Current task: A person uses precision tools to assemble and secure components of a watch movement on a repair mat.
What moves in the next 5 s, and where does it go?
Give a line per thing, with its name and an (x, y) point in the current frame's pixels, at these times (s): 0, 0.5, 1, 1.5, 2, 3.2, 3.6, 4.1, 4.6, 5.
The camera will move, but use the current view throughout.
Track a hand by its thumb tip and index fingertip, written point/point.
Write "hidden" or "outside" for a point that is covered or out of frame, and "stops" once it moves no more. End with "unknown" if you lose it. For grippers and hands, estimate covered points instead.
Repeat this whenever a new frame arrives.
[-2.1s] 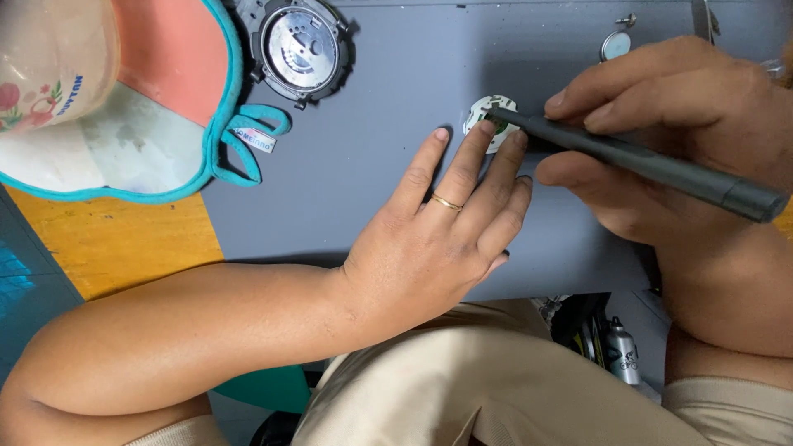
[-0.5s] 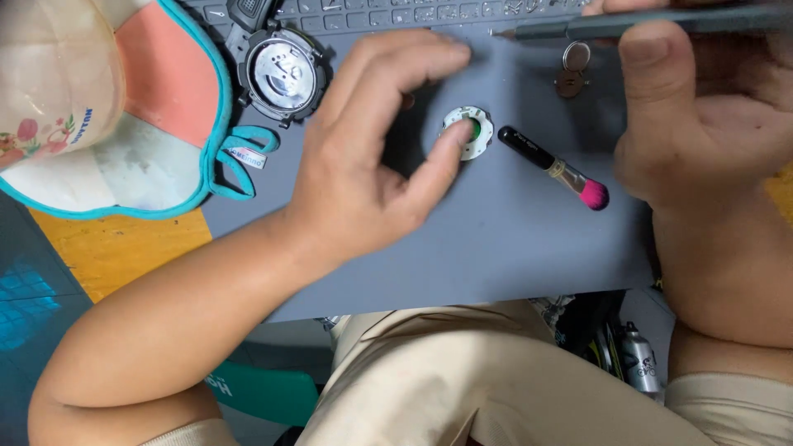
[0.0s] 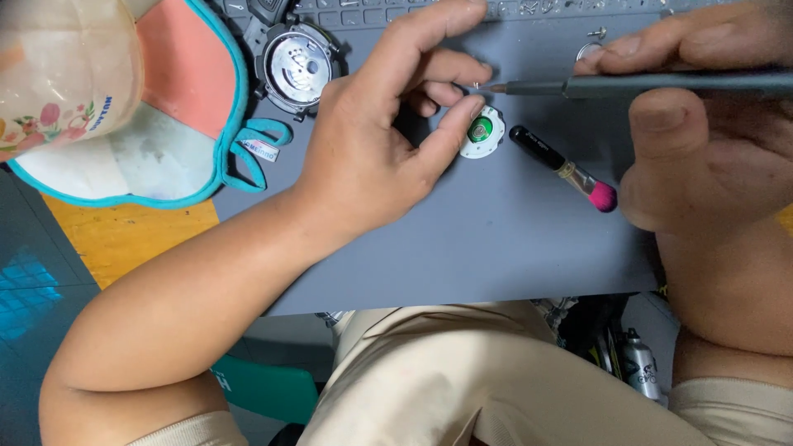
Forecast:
dark gray precision screwdriver: (650, 84) (644, 77) (654, 65) (653, 122) (660, 120) (653, 130) (646, 114) (616, 178) (609, 179) (608, 175)
tiny silver screw: (476, 85) (483, 74) (495, 64) hidden hidden hidden (497, 83) hidden hidden hidden
left hand: (474, 102)/(467, 14) (465, 93)/(463, 18) (464, 95)/outside (466, 92)/(463, 7) (472, 98)/(439, 1) (482, 107)/(467, 3) (509, 207)/(499, 157) (500, 222)/(518, 191) (498, 209)/(530, 176) (499, 206)/(525, 174)
right hand: (665, 90)/(697, 50) (655, 88)/(653, 45) (664, 78)/(636, 34) (671, 130)/(728, 92) (697, 123)/(750, 86) (652, 144)/(711, 108) (662, 136)/(709, 90) (565, 173)/(584, 107) (562, 182)/(573, 113) (558, 178)/(569, 111)

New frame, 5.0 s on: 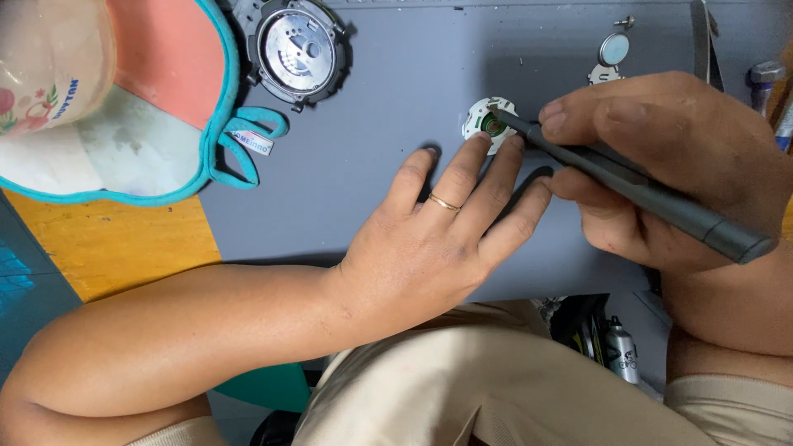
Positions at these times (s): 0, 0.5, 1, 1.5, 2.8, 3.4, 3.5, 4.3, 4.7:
dark gray precision screwdriver: (634, 183) (627, 177) (631, 164) (640, 161) (647, 163) (700, 74) (717, 53) (750, 152) (754, 182)
left hand: (508, 211)/(537, 177) (497, 210)/(537, 176) (499, 217)/(532, 177) (502, 219)/(526, 178) (504, 216)/(527, 177) (499, 216)/(531, 180) (501, 216)/(535, 180) (491, 91)/outside (506, 99)/(495, 9)
right hand: (573, 182)/(600, 111) (555, 189)/(571, 143) (556, 159)/(590, 125) (548, 163)/(611, 123) (536, 184)/(588, 132) (654, 74)/(685, 72) (662, 45)/(702, 26) (677, 148)/(753, 102) (670, 183)/(774, 148)

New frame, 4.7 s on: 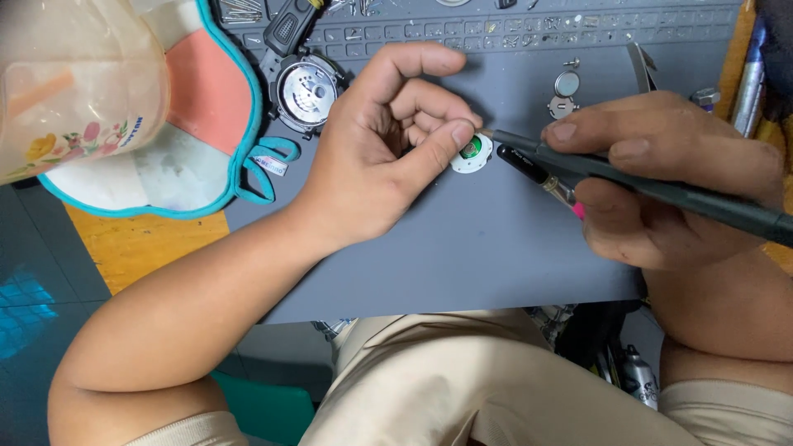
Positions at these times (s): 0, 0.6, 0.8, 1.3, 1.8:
dark gray precision screwdriver: (642, 181) (640, 206) (635, 203) stops
left hand: (466, 128)/(453, 66) (456, 126)/(457, 43) (453, 128)/(456, 41) (460, 131)/(461, 45) (462, 139)/(461, 45)
right hand: (590, 186)/(647, 155) (594, 225)/(632, 200) (599, 218)/(644, 196) (602, 219)/(650, 193) (597, 222)/(640, 196)

